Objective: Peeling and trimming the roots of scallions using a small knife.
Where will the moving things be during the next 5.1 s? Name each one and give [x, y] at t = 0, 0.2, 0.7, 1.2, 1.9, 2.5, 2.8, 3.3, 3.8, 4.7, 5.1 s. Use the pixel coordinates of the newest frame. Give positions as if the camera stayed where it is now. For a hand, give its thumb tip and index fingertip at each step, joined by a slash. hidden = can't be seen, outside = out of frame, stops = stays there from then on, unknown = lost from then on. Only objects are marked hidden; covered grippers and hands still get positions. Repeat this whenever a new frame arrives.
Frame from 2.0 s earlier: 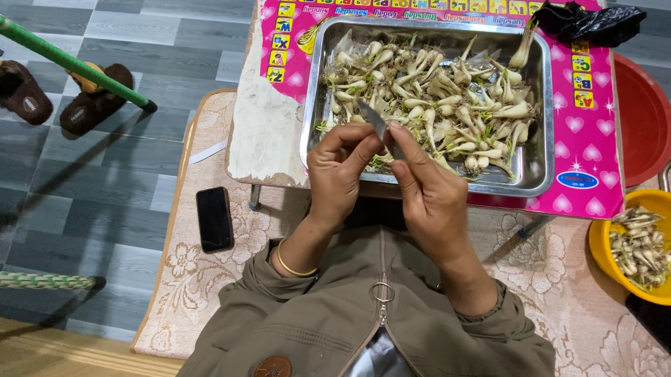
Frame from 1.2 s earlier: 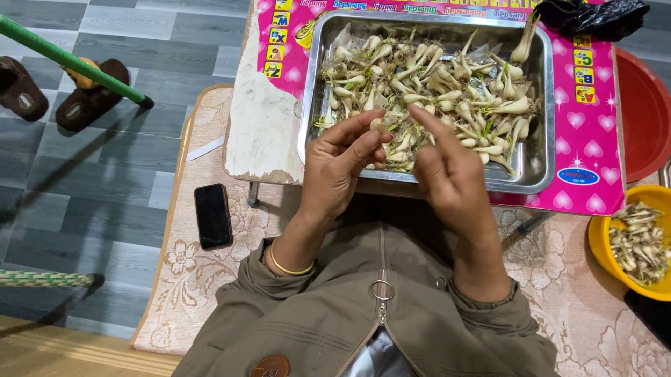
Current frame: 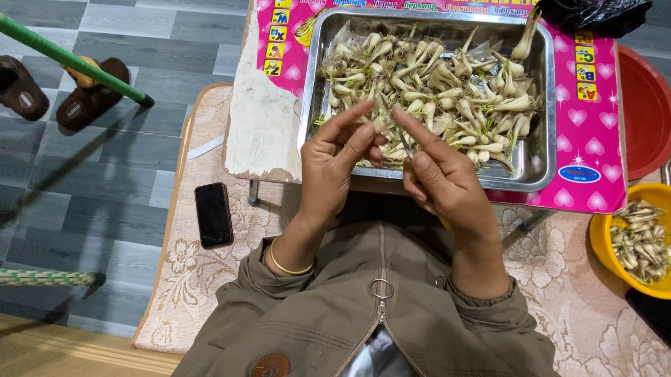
small knife with yellow handle: [405, 145] [406, 149] [403, 158] [398, 151] [432, 131] [391, 155] [399, 151] [430, 140] [398, 155] [434, 137] [407, 174]
small white scallion bulb: [379, 124] [383, 124] [386, 134] [383, 133] [379, 131] [381, 130] [381, 130] [382, 131] [383, 135] [385, 142] [385, 152]
left hand: [371, 128]/[372, 103] [379, 133]/[379, 113] [384, 143]/[384, 127] [383, 143]/[380, 132] [377, 135]/[378, 114] [374, 141]/[375, 134] [381, 142]/[377, 133] [378, 135]/[378, 118] [383, 150]/[377, 140] [382, 150]/[377, 140] [375, 153]/[383, 141]
right hand: [419, 155]/[400, 114] [414, 156]/[393, 119] [410, 170]/[393, 123] [403, 164]/[386, 126] [441, 134]/[431, 118] [397, 172]/[385, 134] [402, 166]/[389, 130] [436, 135]/[423, 124] [407, 172]/[387, 126] [443, 140]/[429, 100] [418, 187]/[397, 143]

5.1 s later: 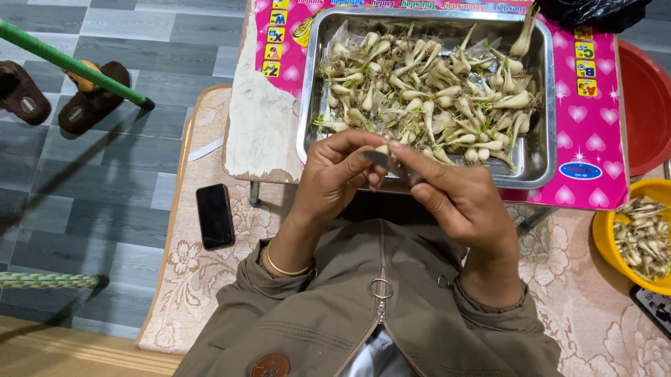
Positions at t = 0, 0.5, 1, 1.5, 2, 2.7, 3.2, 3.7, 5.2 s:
small knife with yellow handle: [404, 173] [395, 174] [423, 152] [396, 166] [394, 163] [405, 134] [438, 107] [458, 144] [471, 124]
small white scallion bulb: [382, 151] [381, 154] [382, 154] [378, 140] [380, 141] [382, 132] [375, 138] [416, 139] hidden
left hand: [372, 152]/[380, 140] [368, 154]/[381, 144] [370, 149]/[382, 141] [370, 144]/[376, 125] [374, 148]/[375, 132] [381, 137]/[381, 124] [373, 145]/[370, 127] [422, 146]/[414, 128] [400, 81]/[403, 87]
right hand: [414, 186]/[393, 142] [408, 188]/[390, 152] [430, 164]/[412, 129] [403, 178]/[387, 129] [404, 182]/[387, 141] [415, 150]/[403, 118] [434, 120]/[441, 109] [419, 139]/[429, 129] [451, 108]/[439, 130]

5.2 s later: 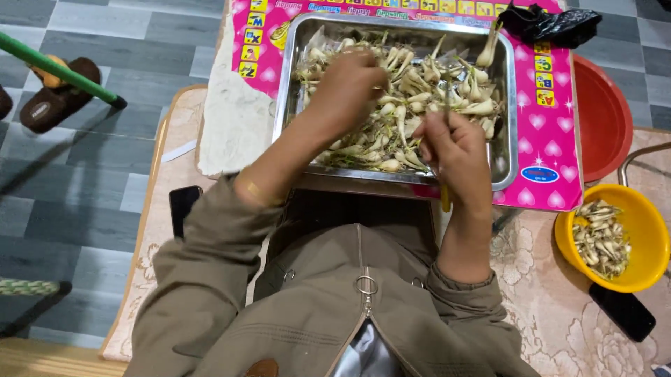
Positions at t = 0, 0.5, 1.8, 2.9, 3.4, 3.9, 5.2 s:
small knife with yellow handle: [447, 131] [427, 128] [406, 130] [372, 140] [407, 123] [380, 130] [365, 144]
small white scallion bulb: hidden [381, 83] [352, 107] [356, 113] [356, 114] [353, 113] [353, 120]
left hand: [380, 88]/[383, 94] [377, 78]/[380, 62] [348, 117]/[342, 107] [353, 125]/[349, 115] [350, 121]/[350, 113] [349, 122]/[349, 113] [349, 130]/[348, 111]
right hand: [428, 115]/[417, 136] [441, 112]/[404, 93] [406, 118]/[389, 117] [381, 152]/[374, 100] [408, 123]/[400, 90] [376, 132]/[357, 122] [375, 154]/[369, 105]

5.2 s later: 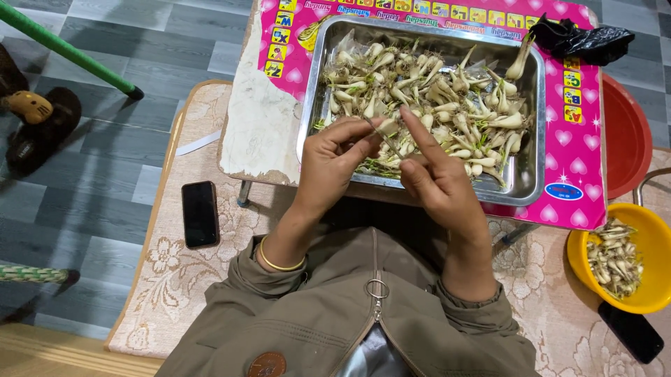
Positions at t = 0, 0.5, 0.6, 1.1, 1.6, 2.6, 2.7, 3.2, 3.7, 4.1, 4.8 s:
small knife with yellow handle: [396, 152] [432, 140] [421, 144] [436, 113] [398, 147] [399, 147] [397, 147] [399, 137] [441, 128] [397, 153] [448, 119]
right hand: [405, 162]/[403, 112] [439, 148]/[430, 107] [415, 162]/[413, 113] [438, 129]/[438, 95] [403, 159]/[407, 111] [401, 160]/[401, 116] [398, 161]/[397, 117] [402, 151]/[396, 117] [438, 133]/[437, 128] [397, 167]/[401, 124] [453, 132]/[443, 129]

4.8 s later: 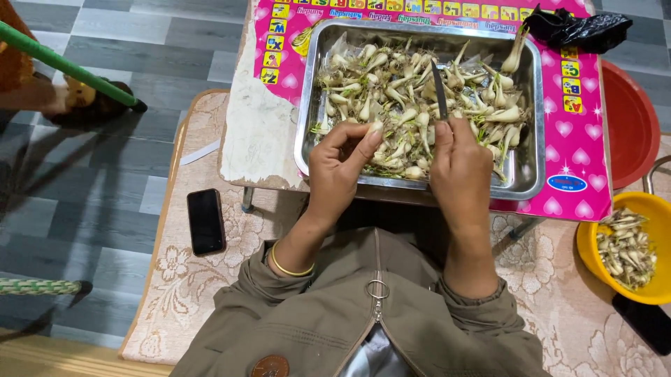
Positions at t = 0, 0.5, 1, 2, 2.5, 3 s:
small knife with yellow handle: [442, 113] [393, 139] [383, 128] [393, 144] [440, 114] [383, 141]
right hand: [447, 125]/[438, 123] [393, 155]/[390, 110] [388, 147]/[380, 111] [392, 158]/[393, 109] [437, 126]/[428, 130] [387, 160]/[388, 125]

